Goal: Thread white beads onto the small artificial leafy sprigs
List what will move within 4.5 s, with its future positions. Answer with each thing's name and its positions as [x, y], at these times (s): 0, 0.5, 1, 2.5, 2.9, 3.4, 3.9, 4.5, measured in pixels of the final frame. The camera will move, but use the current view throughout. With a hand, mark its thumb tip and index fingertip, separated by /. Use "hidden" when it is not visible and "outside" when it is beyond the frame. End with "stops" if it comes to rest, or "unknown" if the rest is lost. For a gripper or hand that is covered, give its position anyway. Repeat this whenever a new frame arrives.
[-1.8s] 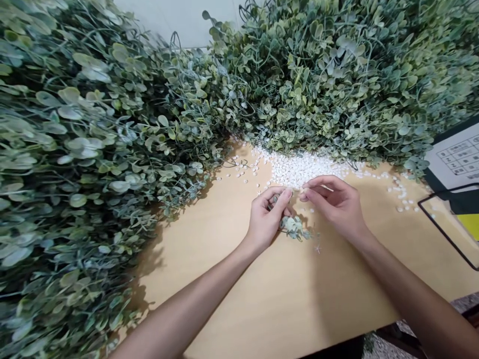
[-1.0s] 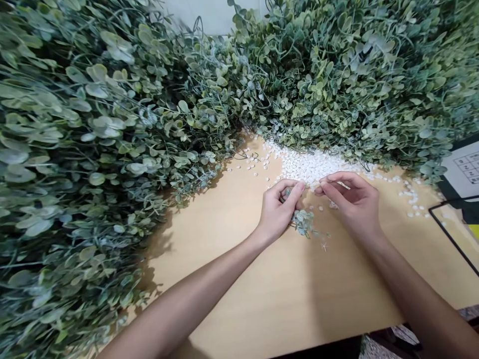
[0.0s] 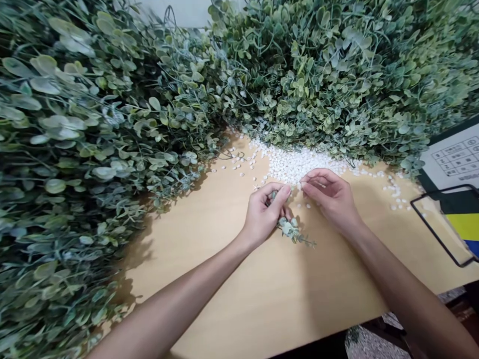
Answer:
small artificial leafy sprig: [288, 225] [285, 226] [285, 229] [285, 224] [286, 226] [286, 226] [286, 226] [284, 203]
left hand: [295, 187]/[290, 197] [291, 190]/[290, 200] [292, 192]/[289, 201] [293, 193]/[291, 198] [292, 193]/[289, 199] [294, 193]/[291, 200] [294, 192]/[288, 200] [280, 185]/[277, 183]
right hand: [303, 188]/[307, 178] [299, 193]/[303, 186] [300, 193]/[304, 185] [295, 197]/[303, 191] [294, 196]/[303, 193] [294, 194]/[304, 194] [293, 194]/[304, 195] [315, 176]/[321, 172]

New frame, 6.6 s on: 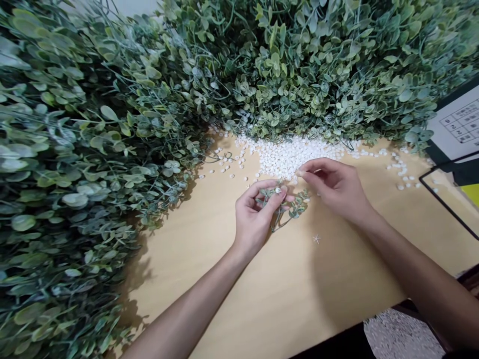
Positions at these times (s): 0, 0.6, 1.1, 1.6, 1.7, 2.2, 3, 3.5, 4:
left hand: [287, 191]/[279, 184] [288, 190]/[287, 203] [286, 189]/[282, 193] [288, 194]/[285, 193] [288, 193]/[283, 187] [291, 197]/[284, 188] [290, 194]/[287, 207] stops
right hand: [301, 175]/[301, 172] [293, 189]/[292, 180] [295, 194]/[298, 179] [297, 185]/[298, 178] [298, 186]/[301, 176] [299, 186]/[303, 177] [295, 193]/[299, 182] [291, 198]/[297, 187] [288, 202]/[298, 193]

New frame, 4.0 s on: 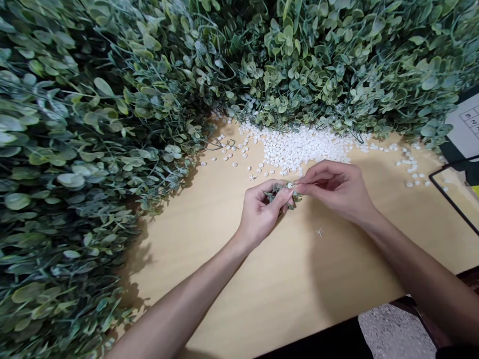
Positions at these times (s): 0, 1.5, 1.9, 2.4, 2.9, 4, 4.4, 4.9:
small artificial leafy sprig: [282, 194] [267, 185] [266, 185] [272, 187] [270, 189] [272, 191] stops
left hand: [298, 187]/[292, 202] [298, 189]/[260, 184] [297, 188]/[264, 186] [299, 190]/[289, 178] [295, 185]/[291, 184] [295, 187]/[292, 188] stops
right hand: [294, 194]/[304, 185] [322, 166]/[306, 165] [312, 172]/[303, 170] [310, 171]/[304, 165] [302, 182]/[309, 167] [301, 191]/[308, 174] [301, 193]/[307, 178] [300, 191]/[306, 179]

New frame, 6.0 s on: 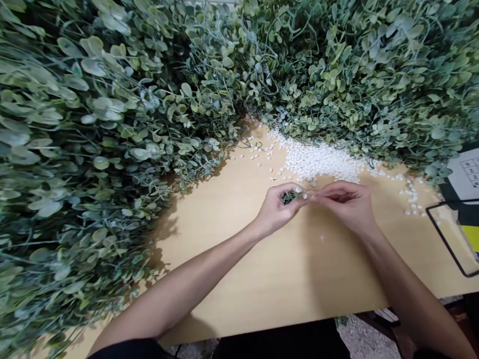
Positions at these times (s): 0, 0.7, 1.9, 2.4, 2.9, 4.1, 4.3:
small artificial leafy sprig: hidden hidden hidden [240, 116] [268, 111] [295, 186] [298, 195]
left hand: [317, 200]/[308, 202] [311, 192]/[302, 178] [314, 197]/[308, 186] [296, 180]/[288, 176] [285, 175]/[279, 167] [310, 193]/[286, 175] [307, 190]/[297, 187]

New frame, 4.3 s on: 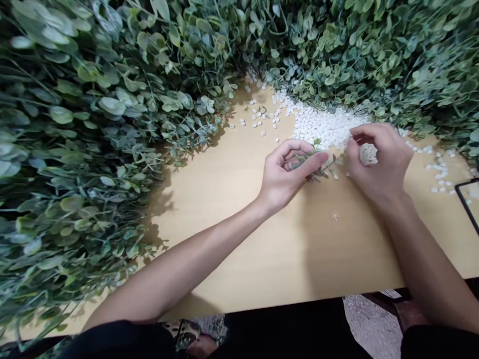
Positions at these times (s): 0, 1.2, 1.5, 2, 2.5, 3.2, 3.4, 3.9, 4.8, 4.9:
small artificial leafy sprig: [313, 163] [323, 168] [320, 172] [320, 174] [321, 177] [320, 178] [319, 179] [316, 175] [314, 169] [312, 164]
left hand: [326, 154]/[311, 155] [322, 158]/[319, 154] [320, 156]/[317, 158] [322, 156]/[316, 167] [322, 156]/[317, 169] [325, 157]/[315, 170] [325, 158]/[316, 172] [322, 154]/[312, 169] [307, 145]/[303, 158] [305, 142]/[301, 152]
right hand: [351, 143]/[346, 132] [337, 149]/[330, 149] [333, 150]/[333, 138] [334, 165]/[338, 139] [338, 171]/[339, 144] [331, 171]/[336, 151] [329, 171]/[335, 153] [323, 168]/[330, 154] [334, 152]/[345, 136] [338, 147]/[344, 138]

